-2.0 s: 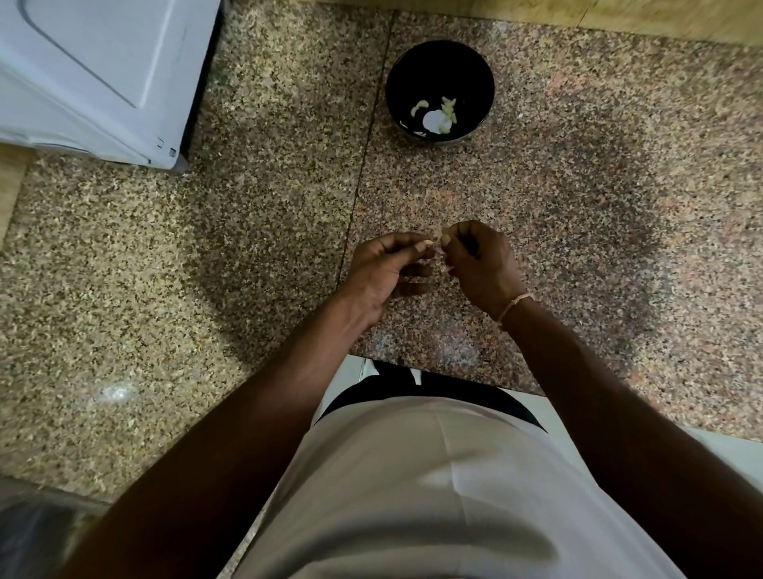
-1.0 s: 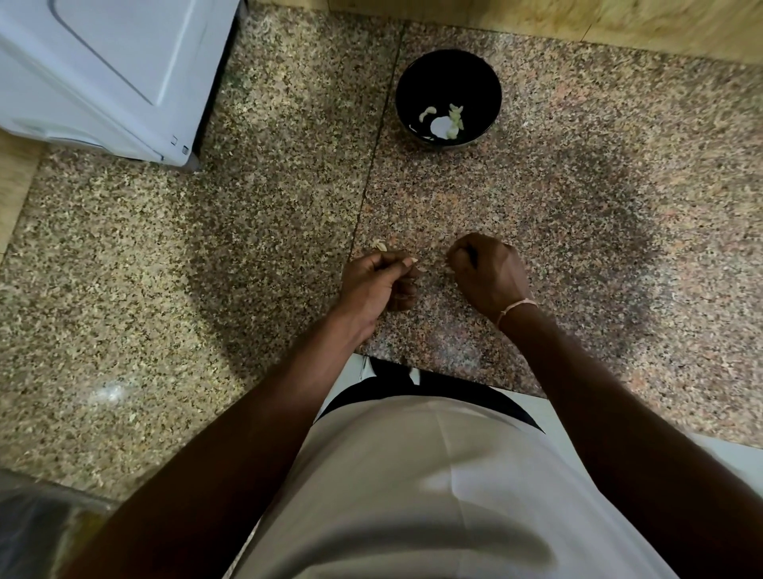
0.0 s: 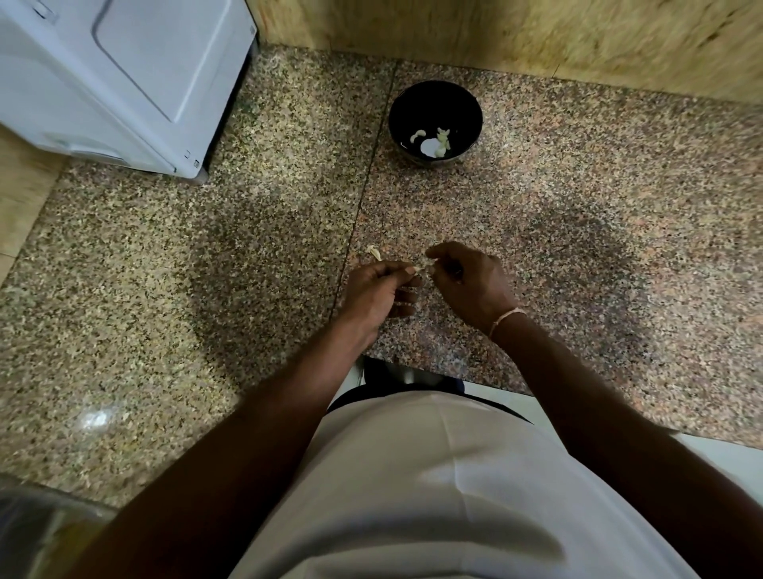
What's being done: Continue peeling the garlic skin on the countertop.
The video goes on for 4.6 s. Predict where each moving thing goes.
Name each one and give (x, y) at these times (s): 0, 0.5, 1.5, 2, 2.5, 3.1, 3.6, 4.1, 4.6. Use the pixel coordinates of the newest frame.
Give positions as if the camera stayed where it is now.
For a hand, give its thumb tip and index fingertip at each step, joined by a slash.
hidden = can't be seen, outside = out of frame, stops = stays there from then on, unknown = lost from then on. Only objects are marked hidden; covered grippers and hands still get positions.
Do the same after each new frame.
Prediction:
small garlic clove: (417, 269) (428, 265) (452, 257) (451, 261) (448, 256) (433, 260) (424, 252) (424, 255) (412, 257)
left hand: (409, 272)/(413, 272) (412, 273)/(421, 278) (446, 259)/(448, 256) (447, 258)/(448, 261) (442, 258)/(443, 256) (427, 261)/(433, 265) (420, 249)/(423, 253) (421, 252)/(424, 256) (408, 254)/(413, 263)
right hand: (437, 265)/(431, 254) (446, 269)/(445, 264) (468, 256)/(463, 254) (462, 256)/(458, 255) (456, 256)/(450, 257) (439, 261)/(438, 255) (430, 249)/(436, 252) (432, 253)/(437, 256) (424, 256)/(419, 248)

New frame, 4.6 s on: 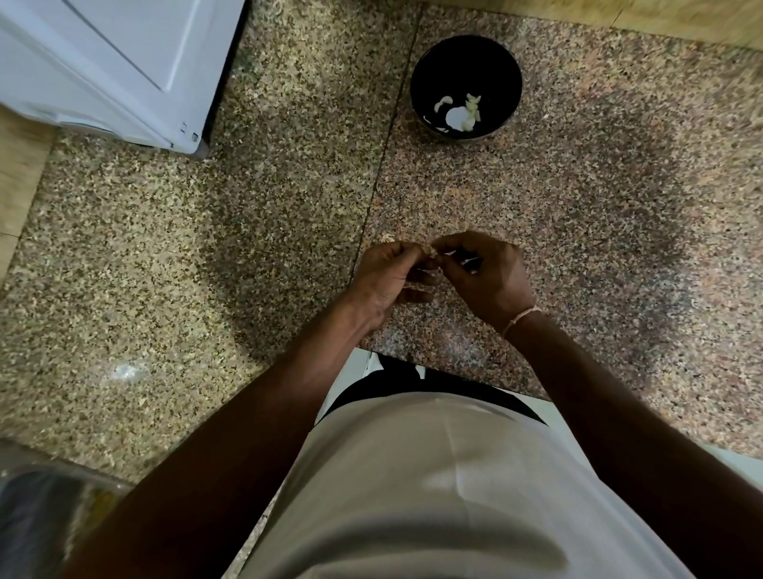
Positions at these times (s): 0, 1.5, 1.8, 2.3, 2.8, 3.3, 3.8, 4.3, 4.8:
small garlic clove: (432, 252) (416, 231) stops
bits of garlic skin: hidden hidden hidden hidden hidden (450, 283) (492, 263) (497, 266) (487, 259)
left hand: (427, 249)/(433, 260) (427, 270)/(432, 260) (415, 274)/(423, 259) (408, 277)/(416, 262) (407, 276)/(415, 262) (413, 276)/(423, 268) (450, 299)/(446, 280) (437, 270)/(440, 271) (429, 250)/(437, 253)
right hand: (445, 255)/(440, 245) (479, 270)/(469, 263) (482, 265)/(473, 248) (469, 256)/(461, 237) (441, 278)/(439, 273) (462, 282)/(456, 282) (499, 271)/(494, 261) (502, 273)/(500, 262) (494, 268)/(490, 256)

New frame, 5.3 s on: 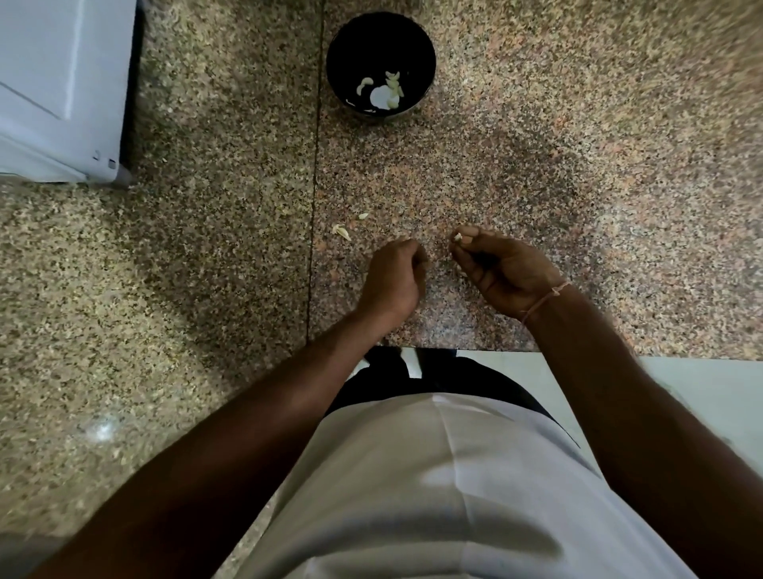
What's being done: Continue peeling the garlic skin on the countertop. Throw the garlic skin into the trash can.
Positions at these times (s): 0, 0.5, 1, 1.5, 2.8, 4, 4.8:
bits of garlic skin: (458, 236) (449, 297) (383, 560) outside outside hidden hidden
left hand: (423, 263)/(424, 266) (416, 316)/(416, 324) outside outside outside outside outside
right hand: (463, 243)/(463, 233) (459, 296)/(454, 295) (395, 562)/(381, 568) outside outside outside outside

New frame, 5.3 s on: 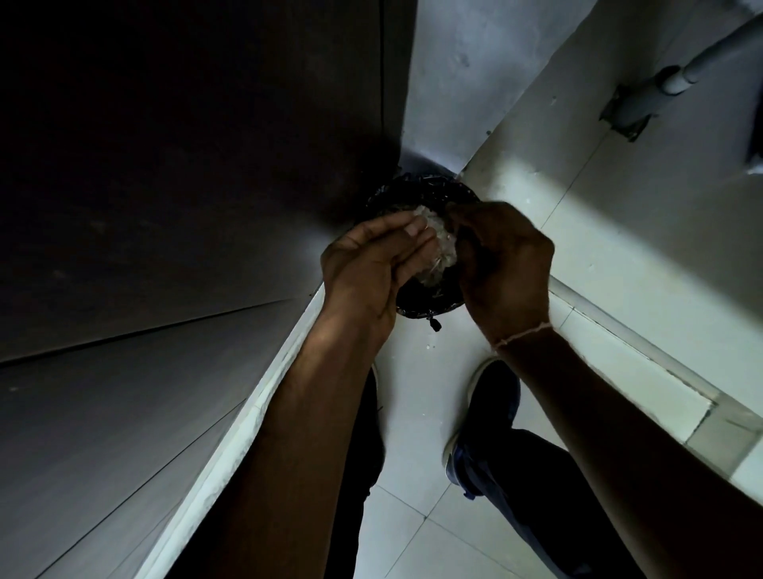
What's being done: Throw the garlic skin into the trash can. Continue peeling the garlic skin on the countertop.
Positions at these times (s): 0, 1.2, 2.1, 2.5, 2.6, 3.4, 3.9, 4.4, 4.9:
right hand: (461, 230)/(447, 208) (441, 232)/(424, 222) unknown

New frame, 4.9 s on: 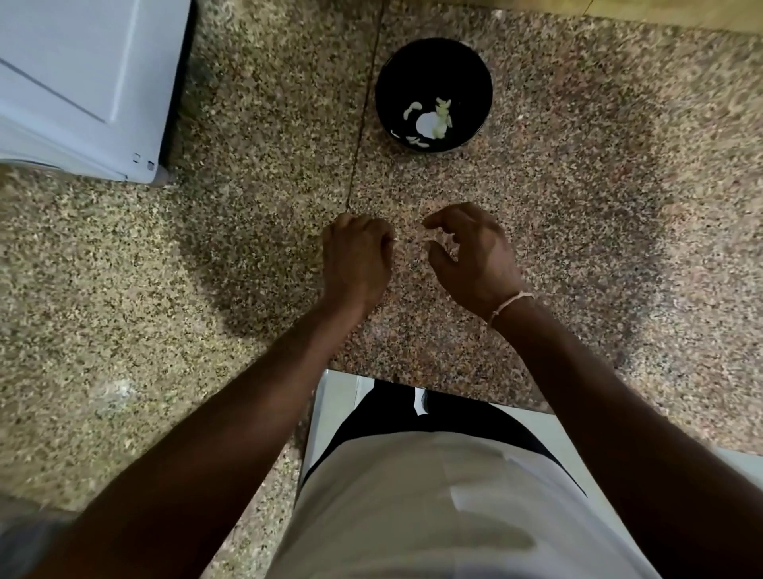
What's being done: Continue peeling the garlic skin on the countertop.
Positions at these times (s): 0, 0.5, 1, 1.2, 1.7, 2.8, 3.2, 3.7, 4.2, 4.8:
curved garlic clove: (369, 263) (369, 263) (369, 263) (369, 263) (371, 268) (592, 106) (652, 26) (655, 11) (588, 62) (480, 182)
left hand: (391, 236)/(390, 235) (417, 139)/(420, 119) (364, 235)/(366, 224) (341, 267)/(340, 253) (359, 277)/(360, 259) (570, 123)/(554, 83) (647, 54)/outside (659, 50)/outside (580, 99)/(553, 52) (470, 204)/(470, 183)
right hand: (435, 240)/(431, 219) (454, 153)/(455, 131) (410, 222)/(407, 203) (379, 255)/(374, 238) (381, 269)/(381, 265) (618, 125)/(630, 142) (672, 60)/(680, 74) (675, 50)/(679, 60) (605, 97)/(607, 96) (500, 200)/(497, 216)

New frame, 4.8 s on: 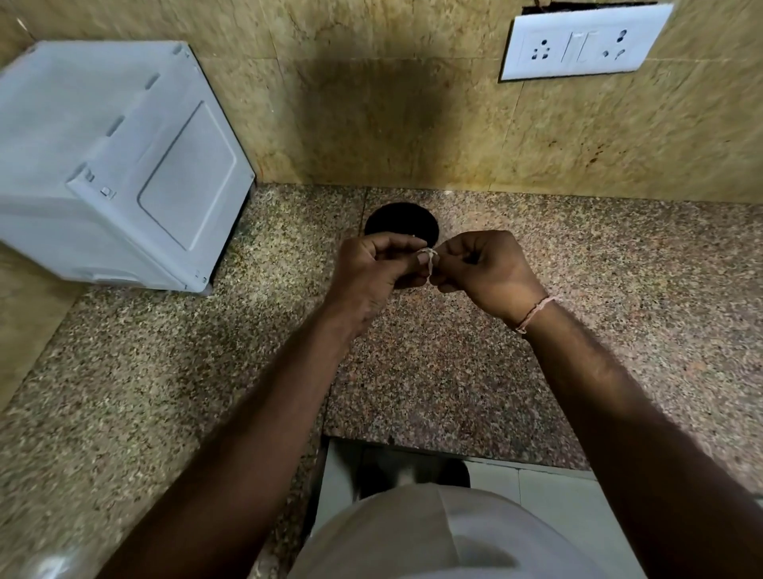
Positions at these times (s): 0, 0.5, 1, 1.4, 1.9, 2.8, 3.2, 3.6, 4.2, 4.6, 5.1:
curved garlic clove: (427, 254) (402, 298) (387, 337) (367, 340) (355, 342) (385, 325) (388, 322) (401, 332) (408, 347) stops
left hand: (422, 264)/(420, 253) (398, 305)/(397, 297) (386, 341)/(388, 340) (366, 344)/(363, 342) (358, 348)/(354, 342) (383, 330)/(383, 330) (388, 325)/(388, 325) (398, 340)/(398, 340) (402, 359)/(401, 359) stops
right hand: (439, 262)/(440, 272) (412, 305)/(415, 309) (397, 338)/(402, 343) (382, 343)/(387, 339) (386, 343)/(383, 336) (390, 332)/(393, 325) (397, 327)/(397, 321) (410, 334)/(406, 330) (420, 347)/(417, 346) stops

